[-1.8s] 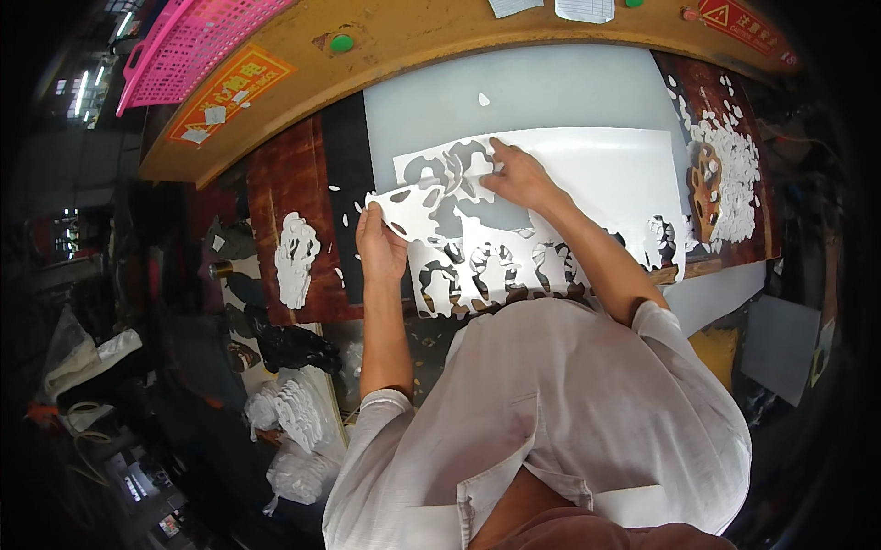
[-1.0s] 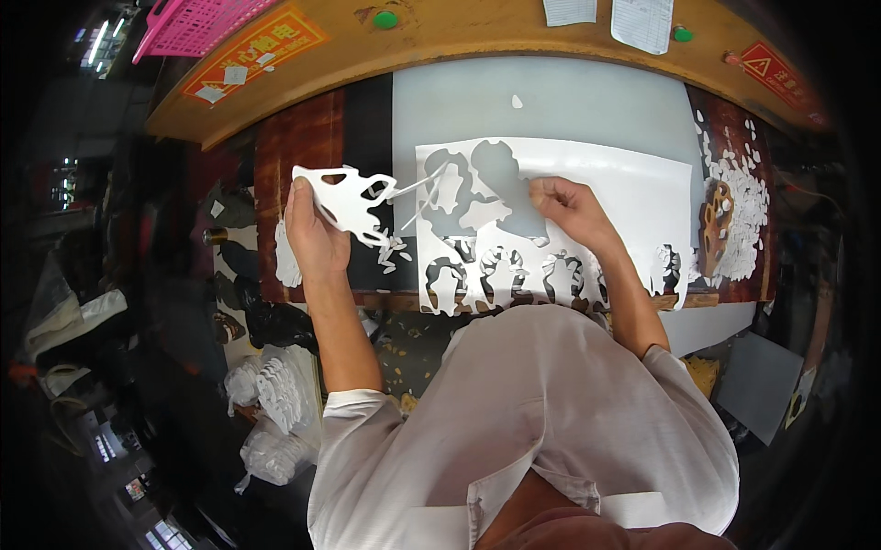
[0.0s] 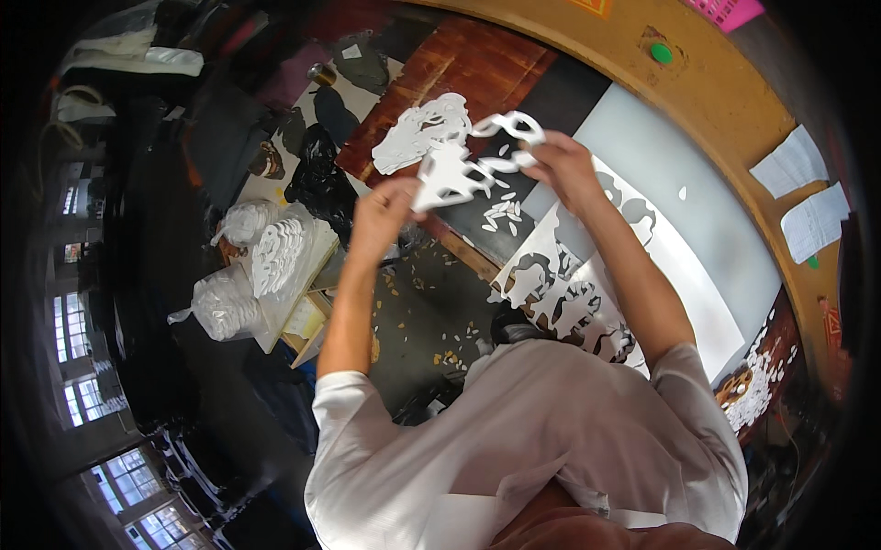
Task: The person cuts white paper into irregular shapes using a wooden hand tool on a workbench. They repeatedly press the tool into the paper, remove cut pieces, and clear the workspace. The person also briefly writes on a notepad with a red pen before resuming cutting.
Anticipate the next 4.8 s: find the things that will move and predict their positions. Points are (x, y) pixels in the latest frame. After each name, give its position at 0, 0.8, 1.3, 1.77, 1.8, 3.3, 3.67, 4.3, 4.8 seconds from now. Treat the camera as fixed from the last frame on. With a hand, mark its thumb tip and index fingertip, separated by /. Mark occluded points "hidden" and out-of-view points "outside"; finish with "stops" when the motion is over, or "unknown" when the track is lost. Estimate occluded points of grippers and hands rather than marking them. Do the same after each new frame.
brown cutting die: (734, 386) (734, 386) (734, 386) (733, 383) (733, 382) (670, 245) (673, 250) (667, 261) (668, 261)
white perforated cut-out piece: (464, 165) (442, 117) (427, 128) stops
left hand: (412, 191)/(420, 188) (454, 139)/(455, 92) (498, 139)/(494, 100) (655, 248)/(663, 226) (656, 246)/(661, 227) (631, 215)/(643, 183) stops
right hand: (532, 146)/(526, 139) (665, 299)/(658, 291) (712, 366)/(722, 362) (712, 382)/(728, 391) (713, 382)/(729, 391) (640, 276)/(651, 254) (657, 283)/(679, 265) (645, 319)/(674, 297) (648, 328)/(676, 306)

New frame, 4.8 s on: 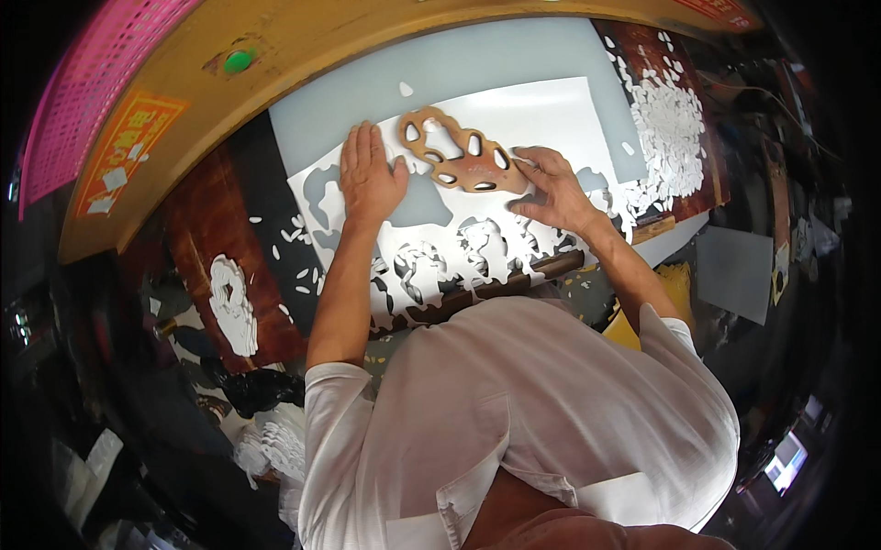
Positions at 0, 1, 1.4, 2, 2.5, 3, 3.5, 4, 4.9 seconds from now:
brown cutting die: (461, 154) (454, 139) (454, 139) (454, 139) (454, 139) (460, 148) (459, 151) (481, 181) (481, 181)
large white sheet with cut-out holes: (461, 205) (452, 182) (452, 183) (453, 184) (455, 189) (450, 184) (450, 183) (458, 187) (492, 219)
sliding worktable with grey cutting board: (447, 151) (457, 163) (455, 163) (462, 161) (463, 165) (456, 162) (463, 148) (470, 162) (508, 183)
left hand: (399, 160)/(376, 128) (469, 282)/(459, 269) (467, 274)/(458, 274) (467, 266)/(455, 273) (466, 264)/(456, 266) (466, 267)/(457, 268) (465, 272)/(457, 273) (460, 264)/(452, 264) (444, 251)/(431, 250)

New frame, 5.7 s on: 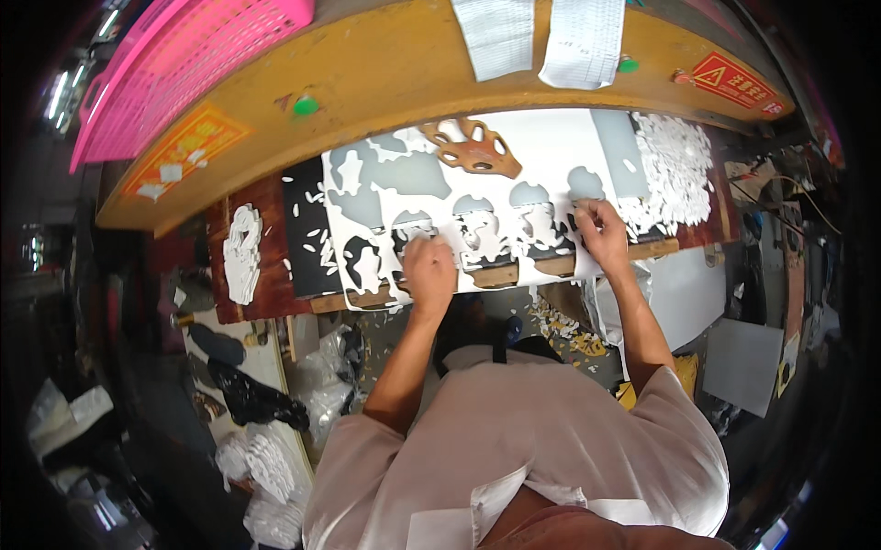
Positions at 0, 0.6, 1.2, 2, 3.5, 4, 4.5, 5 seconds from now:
brown cutting die: (472, 148) (446, 127) (537, 88) (623, 143) stops
large white sheet with cut-out holes: (465, 192) (466, 208) (471, 212) (465, 209) (469, 205) (473, 216) stops
white perforated cut-out piece: hidden hidden (466, 147) (466, 147) (344, 86) (427, 115) (446, 145) (405, 133)
sliding worktable with grey cutting board: (479, 172) (467, 157) stops
left hand: (443, 241)/(442, 245) (483, 214)/(485, 200) (519, 198)/(482, 156) (513, 198)/(488, 156) (303, 75)/(327, 105) (411, 98)/(406, 126) (438, 131)/(453, 149) (369, 131)/(397, 134)
right hand: (578, 215)/(579, 205) (464, 165)/(453, 141) (548, 87)/(536, 84) (555, 152)/(553, 132) (493, 142)/(489, 124) (461, 114)/(455, 107) (472, 128)/(467, 141) (548, 114)/(544, 123)

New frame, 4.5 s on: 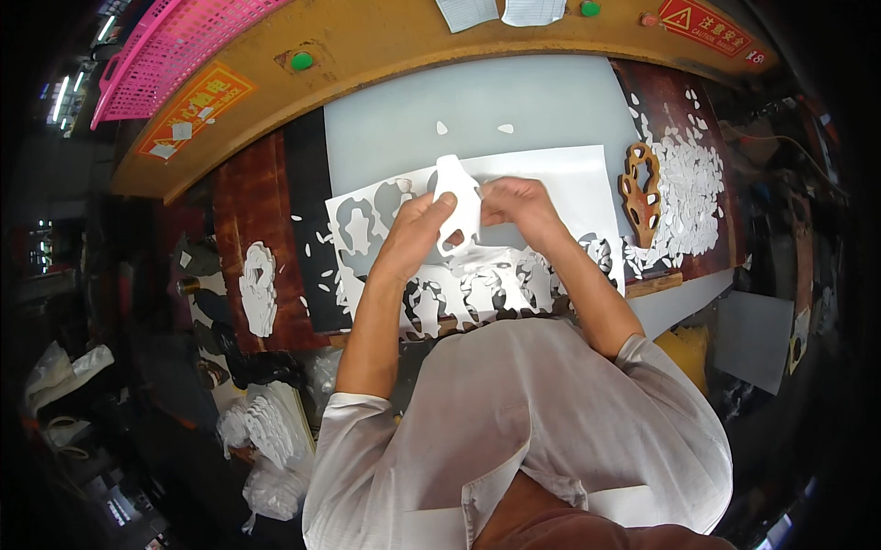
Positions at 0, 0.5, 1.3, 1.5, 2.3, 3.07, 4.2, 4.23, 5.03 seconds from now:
brown cutting die: (640, 192) (640, 192) (640, 192) (640, 192) (640, 192) (639, 185) (667, 212) (672, 211) (636, 173)
white perforated cut-out piece: (457, 206) (417, 196) (401, 239) (400, 240) (219, 272) (254, 284) stops
left hand: (450, 191)/(464, 205) (378, 193)/(407, 190) (373, 252)/(375, 244) (358, 258)/(365, 251) (211, 295)/(213, 287) (445, 240)/(440, 220) (443, 131)/(436, 125) (444, 134)/(438, 127) (470, 158)/(456, 135)
right hand: (486, 184)/(479, 193) (567, 158)/(561, 167) (469, 237)/(467, 238) (466, 229)/(462, 225) (501, 219)/(495, 220) (627, 216)/(648, 194) (686, 219)/(668, 189) (688, 219)/(668, 190) (635, 201)/(636, 185)

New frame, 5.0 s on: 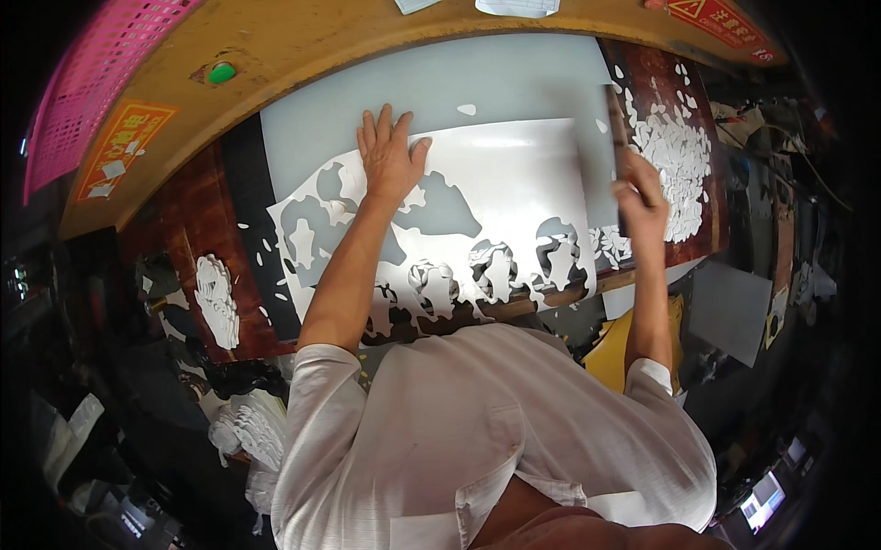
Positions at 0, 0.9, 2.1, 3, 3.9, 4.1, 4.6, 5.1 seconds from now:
brown cutting die: (619, 154) (507, 176) hidden hidden (526, 143) (666, 125) (687, 159) (672, 108)
large white sheet with cut-out holes: (440, 234) (446, 232) (442, 239) (429, 248) (442, 234) (435, 225) stops
sliding worktable with grey cutting board: (438, 165) (438, 165) (464, 219) (452, 221) (444, 166) stops
left hand: (426, 141)/(408, 116) (414, 148)/(410, 125) (448, 274)/(435, 272) (447, 282)/(437, 281) (414, 159)/(416, 143) (413, 155)/(413, 136) (537, 195)/(525, 150) (541, 190)/(529, 151)
right hand: (618, 188)/(620, 168) (581, 163)/(580, 144) (617, 228)/(655, 203) (559, 258)/(562, 252) (517, 155)/(517, 92) (680, 121)/(710, 89) (683, 162)/(723, 154) (657, 110)/(682, 73)

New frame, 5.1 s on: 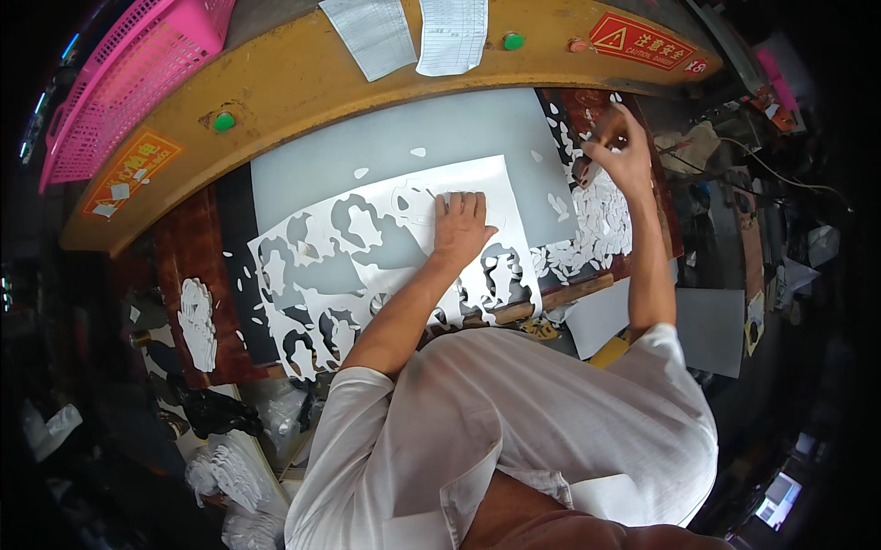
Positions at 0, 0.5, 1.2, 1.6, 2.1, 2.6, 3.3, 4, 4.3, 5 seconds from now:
brown cutting die: (603, 143) (589, 159) (523, 147) (537, 152) stops
white perforated cut-out piece: (420, 203) (420, 203) (420, 203) (420, 203) (434, 208) (428, 211) (395, 230) (415, 223) (424, 221) (442, 216)
left hand: (492, 229)/(481, 195) (485, 231)/(478, 205) (484, 235)/(479, 212) (491, 242)/(478, 216) (490, 250)/(473, 220) (481, 228)/(469, 209) (373, 220)/(387, 220) (417, 246)/(414, 233) (440, 261)/(435, 260) (428, 232)/(426, 222)
right hand: (590, 147)/(612, 111) (583, 165)/(609, 129) (521, 132)/(518, 102) (587, 218)/(589, 203) (502, 223)/(495, 229) (509, 207)/(492, 211) (410, 260)/(404, 251) (426, 247)/(423, 246) (446, 235)/(441, 239) (483, 225)/(480, 230)

